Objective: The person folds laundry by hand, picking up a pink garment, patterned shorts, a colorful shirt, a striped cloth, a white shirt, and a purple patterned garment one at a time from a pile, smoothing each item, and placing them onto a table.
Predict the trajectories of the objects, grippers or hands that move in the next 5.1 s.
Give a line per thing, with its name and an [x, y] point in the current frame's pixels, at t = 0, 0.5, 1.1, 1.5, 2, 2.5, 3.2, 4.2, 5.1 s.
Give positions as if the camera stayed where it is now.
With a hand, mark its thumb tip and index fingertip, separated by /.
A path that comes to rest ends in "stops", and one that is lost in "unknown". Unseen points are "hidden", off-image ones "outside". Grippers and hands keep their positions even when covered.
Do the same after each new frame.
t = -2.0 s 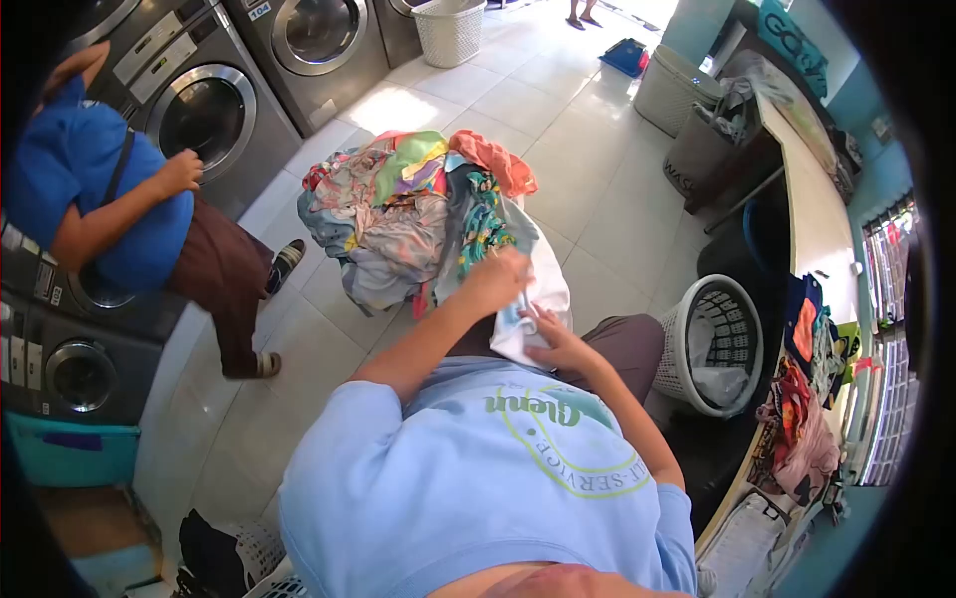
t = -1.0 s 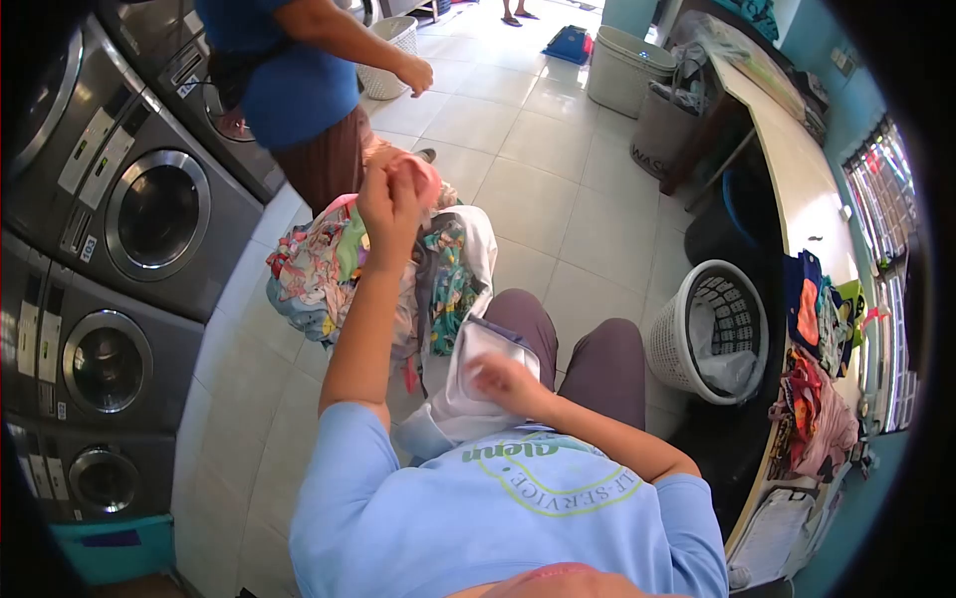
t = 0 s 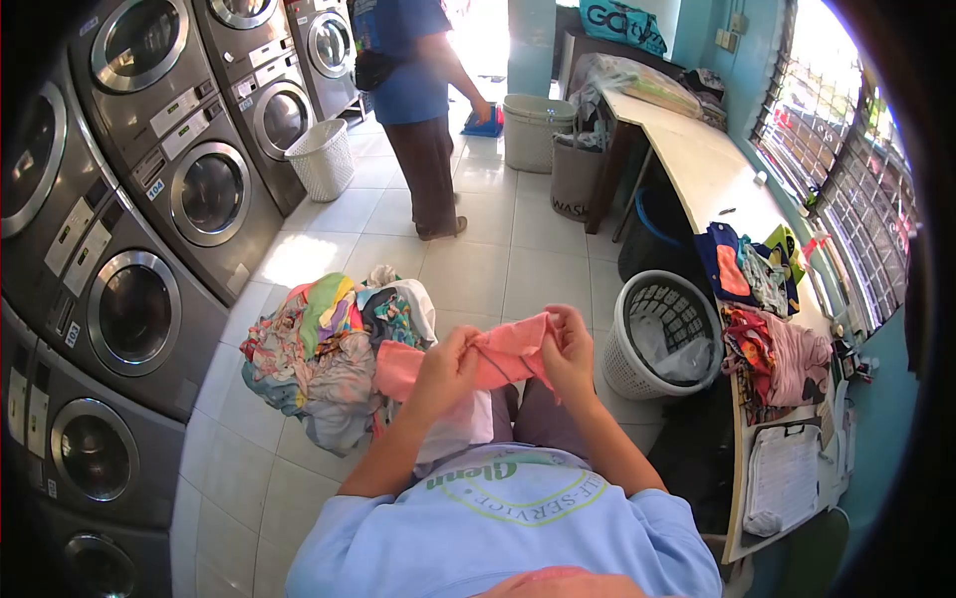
pink garment: [485, 357] [451, 375] [545, 376] [547, 359] [573, 426] [530, 365] [524, 354] [587, 391] [553, 392]
left hand: [478, 349]/[479, 340] [494, 361]/[498, 354] [472, 382]/[465, 372] [445, 376]/[444, 362] [542, 431]/[553, 418] [473, 369]/[474, 363] [455, 323]/[459, 327] [536, 421]/[545, 409] [398, 363]/[388, 359]
right hand: [544, 332]/[543, 320] [523, 363]/[516, 348] [617, 331]/[610, 322] [686, 309]/[678, 304] [581, 414]/[588, 419] [581, 371]/[574, 361] [538, 411]/[554, 400] [642, 420]/[635, 410] [561, 404]/[564, 378]

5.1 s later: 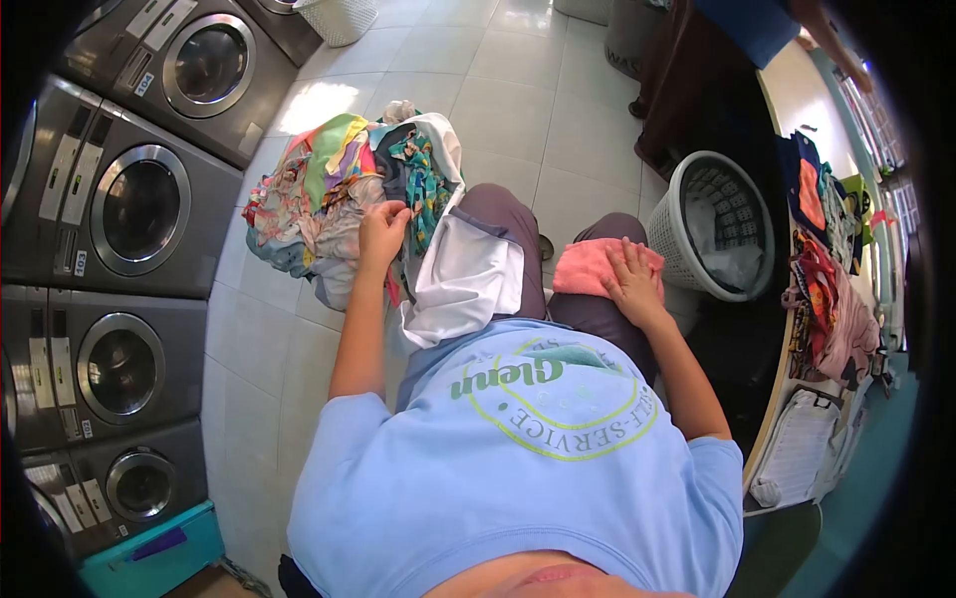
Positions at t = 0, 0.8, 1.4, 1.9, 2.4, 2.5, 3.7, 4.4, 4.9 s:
pink garment: [597, 268] [656, 332] stops
teal Mickey Mouse pants: [420, 187] [479, 217] [560, 301] [598, 395] [648, 198] [645, 183] [581, 166] [535, 51] [535, 82]
left hand: [414, 213]/[403, 207] [379, 190]/[410, 170] [505, 334]/[480, 287] [578, 381]/[573, 354] [534, 46]/[499, 14] [530, 31]/[503, 7] [618, 32]/outside outside outside
right hand: [603, 281]/[610, 250] [495, 259]/[488, 226] [614, 269]/[598, 255] [625, 408]/[617, 372] [844, 120]/[829, 165] [818, 94]/[821, 143] [668, 29]/outside [604, 95]/[596, 75] [553, 159]/[525, 150]

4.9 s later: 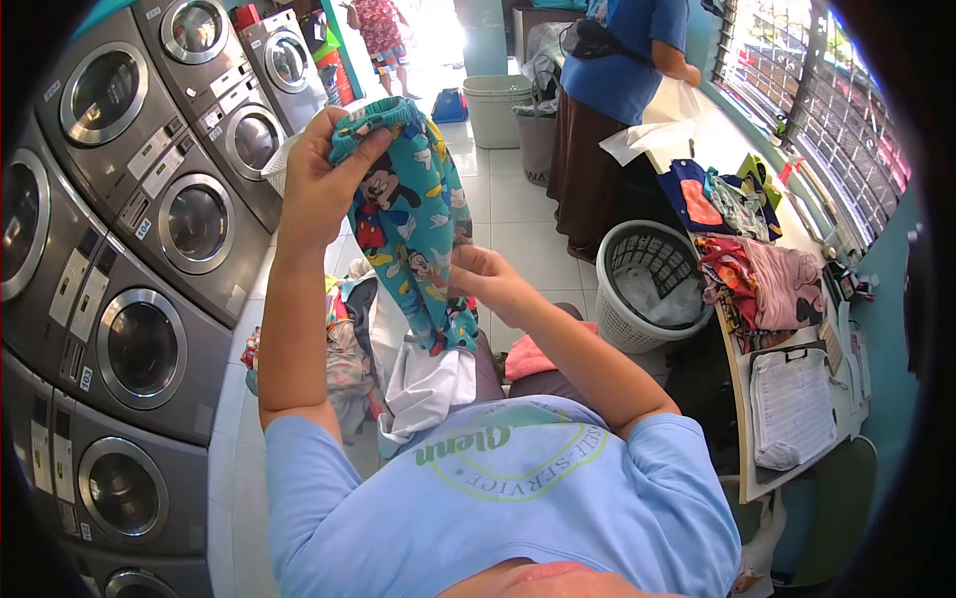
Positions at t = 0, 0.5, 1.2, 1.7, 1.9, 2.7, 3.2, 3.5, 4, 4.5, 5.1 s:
pink garment: [535, 356] [535, 356] [535, 356] [535, 356] [535, 356] [535, 356] [535, 356] [535, 356] [535, 356] [535, 356] [605, 268]
teal Mickey Mouse pants: [414, 221] [386, 241] [391, 274] [430, 339] [482, 300] [491, 261] [507, 335] [575, 299] [773, 257] [759, 274] [759, 274]
left hand: [384, 132]/[374, 129] [346, 159]/[335, 159] [354, 216]/[331, 207] [308, 332]/[327, 317] [357, 269]/[426, 248] [446, 237]/[449, 230] [511, 302]/[496, 246] [478, 347]/[472, 304] [480, 351]/[473, 329] [510, 344]/[505, 331] [511, 349]/[511, 332]
right hand: [445, 264]/[433, 266] [434, 285]/[424, 292] [465, 259]/[429, 256] [531, 235]/[516, 248] [533, 248]/[515, 228] [551, 247]/[555, 220] [519, 289]/[534, 291] [572, 252]/[590, 263] [807, 217]/[819, 209] [763, 235]/[775, 226] [606, 279]/[615, 270]

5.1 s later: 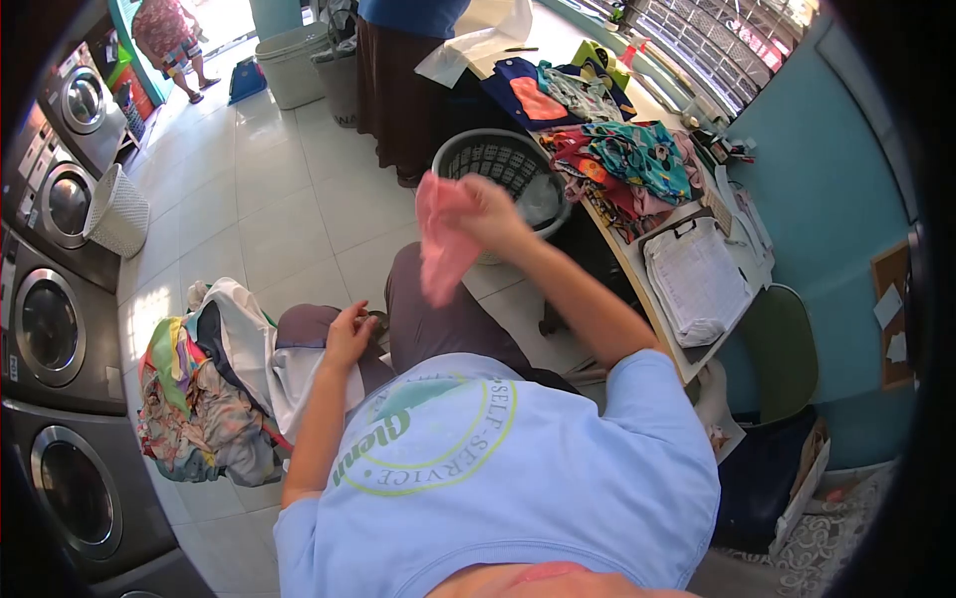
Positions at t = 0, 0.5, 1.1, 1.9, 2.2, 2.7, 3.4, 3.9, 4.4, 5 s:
pink garment: [444, 235] [665, 128] [666, 141] [656, 142] stops
orange and purple patterned shorts: [218, 411] [218, 411] [221, 402] [209, 425] [285, 358] [294, 357] [321, 408] [317, 387] [343, 327] [309, 326]
white garment with dark trim: [299, 377] [272, 394] [216, 338] stops
left hand: [374, 320]/[367, 301] [338, 329]/[330, 314] [198, 390]/[188, 390] [244, 377]/[238, 383] [325, 370]/[310, 348] [312, 365]/[291, 360] [302, 411]/[329, 388] [262, 358]/[269, 357] [335, 355]/[325, 345] [266, 371]/[256, 329]
right hand: [448, 214]/[456, 200] [683, 93]/[695, 79] [640, 129]/[656, 120] [620, 100]/[622, 95] [321, 329]/[319, 334] [316, 363]/[313, 352] [332, 361]/[298, 345] [334, 379]/[332, 361] [362, 259]/[315, 302] [410, 208]/[360, 223]

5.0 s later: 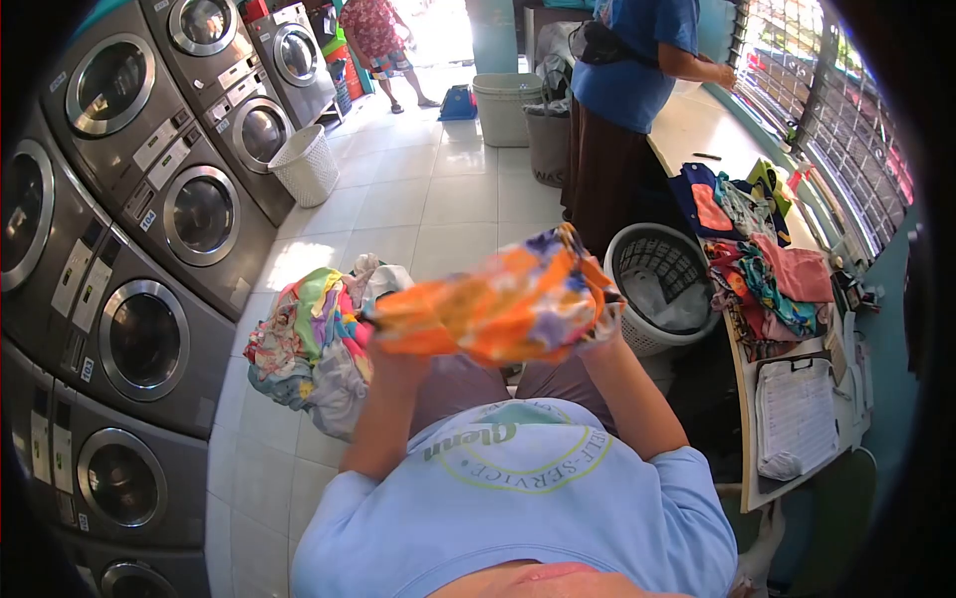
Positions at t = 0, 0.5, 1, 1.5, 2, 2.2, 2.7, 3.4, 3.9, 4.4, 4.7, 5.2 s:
orange and purple patterned shorts: [496, 306] [500, 335] [506, 250] [511, 286] [518, 275] [517, 266] [514, 272] [497, 310] [481, 317] [480, 306] [491, 283] [653, 259]
left hand: [434, 330]/[439, 299] [489, 346]/[503, 316] [475, 272]/[471, 242] [457, 277]/[456, 268] [441, 258]/[453, 241] [431, 252]/[439, 242] [439, 243]/[438, 238] [442, 256]/[444, 249] [420, 289]/[430, 263] [422, 290]/[441, 276] [409, 298]/[438, 283] [459, 319]/[481, 323]
right hand: [594, 260]/[556, 256] [522, 386]/[515, 384] [532, 275]/[537, 246] [541, 243]/[538, 238] [581, 182]/[583, 190] [564, 229]/[600, 221] [560, 242]/[558, 232] [523, 283]/[541, 272] [526, 275]/[524, 263] [537, 225]/[537, 229] [557, 228]/[558, 219] [681, 199]/[679, 164]

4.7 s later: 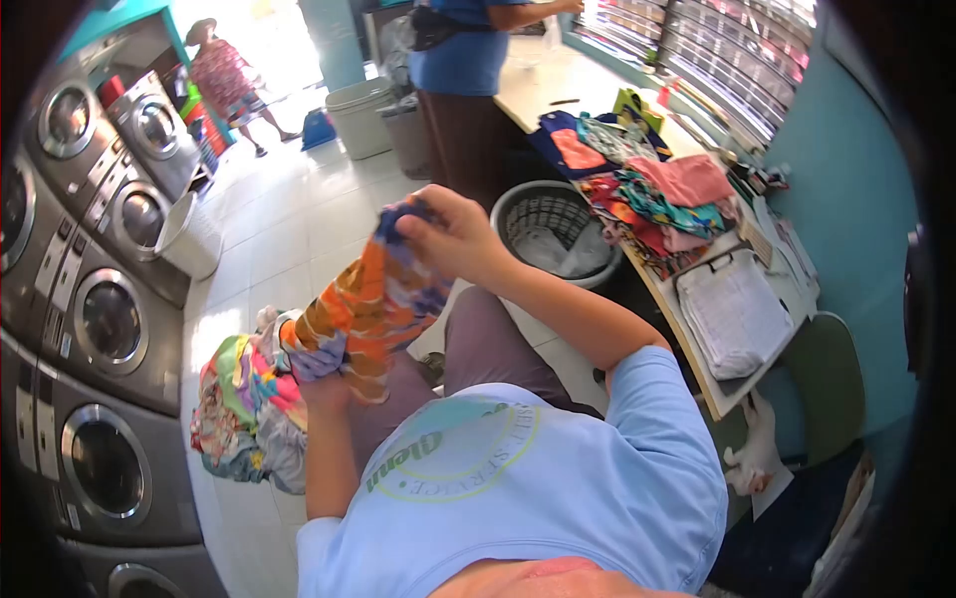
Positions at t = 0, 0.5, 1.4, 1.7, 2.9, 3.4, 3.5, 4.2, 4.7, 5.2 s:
pink garment: [684, 179] [684, 179] hidden hidden [704, 149] [718, 103] [683, 122] [590, 140] stops
orange and purple patterned shorts: [373, 299] [516, 221] [671, 205] [668, 203] [658, 202] stops
left hand: [303, 341]/[325, 317] [357, 343]/[379, 339] [348, 360]/[367, 351] [349, 359]/[368, 350] [345, 359]/[364, 349] stops
right hand: [401, 228]/[402, 218] [515, 154]/[505, 119] [730, 175]/[738, 187] [719, 175]/[727, 183] [722, 137]/[727, 147] [722, 76]/[713, 65] [693, 66]/[685, 56] [660, 92]/[676, 73] [676, 183]/[689, 179] [676, 192]/[683, 186]

